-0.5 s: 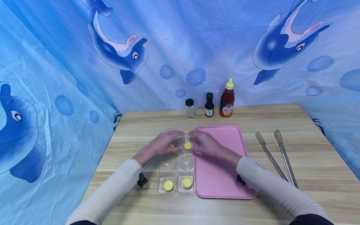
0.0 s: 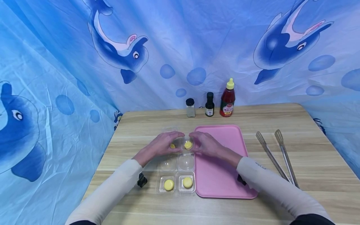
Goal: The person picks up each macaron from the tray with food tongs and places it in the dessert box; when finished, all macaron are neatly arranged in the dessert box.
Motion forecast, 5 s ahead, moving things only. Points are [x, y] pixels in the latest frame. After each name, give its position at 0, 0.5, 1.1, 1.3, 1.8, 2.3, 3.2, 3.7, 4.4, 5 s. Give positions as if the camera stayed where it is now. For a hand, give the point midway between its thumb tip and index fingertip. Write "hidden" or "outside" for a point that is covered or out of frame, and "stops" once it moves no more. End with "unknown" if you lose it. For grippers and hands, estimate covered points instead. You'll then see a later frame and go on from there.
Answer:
left hand: [180, 144] [180, 144] [180, 143] [180, 143] [180, 143] [180, 142] [180, 143] [181, 144] [176, 137] [157, 127]
right hand: [187, 144] [187, 146] [187, 144] [187, 143] [187, 143] [187, 143] [187, 144] [187, 144] [187, 138] [177, 129]

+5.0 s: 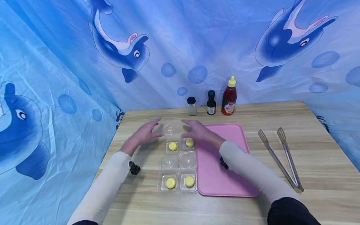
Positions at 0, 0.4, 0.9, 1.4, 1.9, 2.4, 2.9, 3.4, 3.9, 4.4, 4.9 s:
clear plastic dessert box lid: [172, 130] [171, 131] [172, 130] [172, 127] [173, 123] [175, 125] [176, 128] [175, 131] [173, 134] [172, 138] [172, 143]
left hand: [158, 125] [158, 130] [161, 129] [163, 125] [165, 125] [164, 124] [166, 128] [166, 131] [166, 134] [166, 138] [166, 142]
right hand: [178, 128] [175, 127] [174, 128] [174, 125] [176, 124] [178, 126] [180, 129] [177, 129] [173, 133] [173, 137] [172, 142]

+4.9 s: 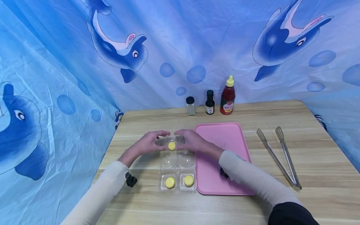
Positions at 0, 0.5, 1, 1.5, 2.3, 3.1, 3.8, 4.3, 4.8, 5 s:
right hand: [171, 142] [170, 144] [170, 144] [169, 145] [170, 145] [172, 143] [184, 140] [192, 154] [191, 161] [191, 161]

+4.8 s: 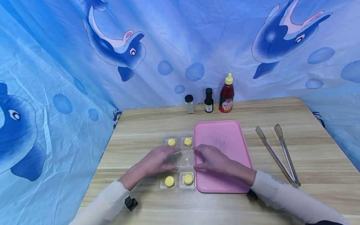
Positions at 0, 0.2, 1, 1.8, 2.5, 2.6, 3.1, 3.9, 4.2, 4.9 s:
left hand: [176, 160] [176, 161] [178, 160] [179, 160] [179, 158] [179, 158] [182, 157] [174, 151] [176, 153] [181, 158]
right hand: [191, 159] [191, 160] [190, 160] [189, 160] [189, 158] [190, 156] [193, 150] [187, 151] [188, 152] [188, 155]

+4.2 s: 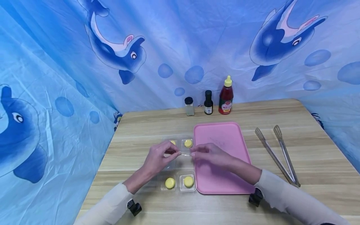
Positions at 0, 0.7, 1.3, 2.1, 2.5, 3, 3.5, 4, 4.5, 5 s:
clear plastic dessert box lid: [186, 156] [187, 157] [188, 172] [188, 180] stops
left hand: [176, 154] [181, 159] [181, 175] [181, 185] stops
right hand: [188, 154] [188, 156] [189, 174] [188, 185] stops

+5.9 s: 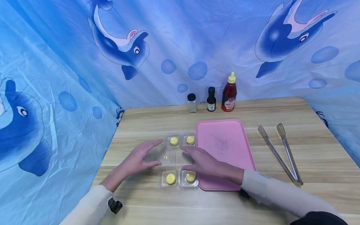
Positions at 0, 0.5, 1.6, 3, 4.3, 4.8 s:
clear plastic dessert box lid: [167, 157] [167, 157] [166, 157] [175, 147] [171, 155] [170, 169]
left hand: [158, 153] [154, 158] [155, 158] [164, 149] [163, 157] [164, 169]
right hand: [178, 159] [171, 157] [169, 157] [179, 150] [170, 157] [170, 167]

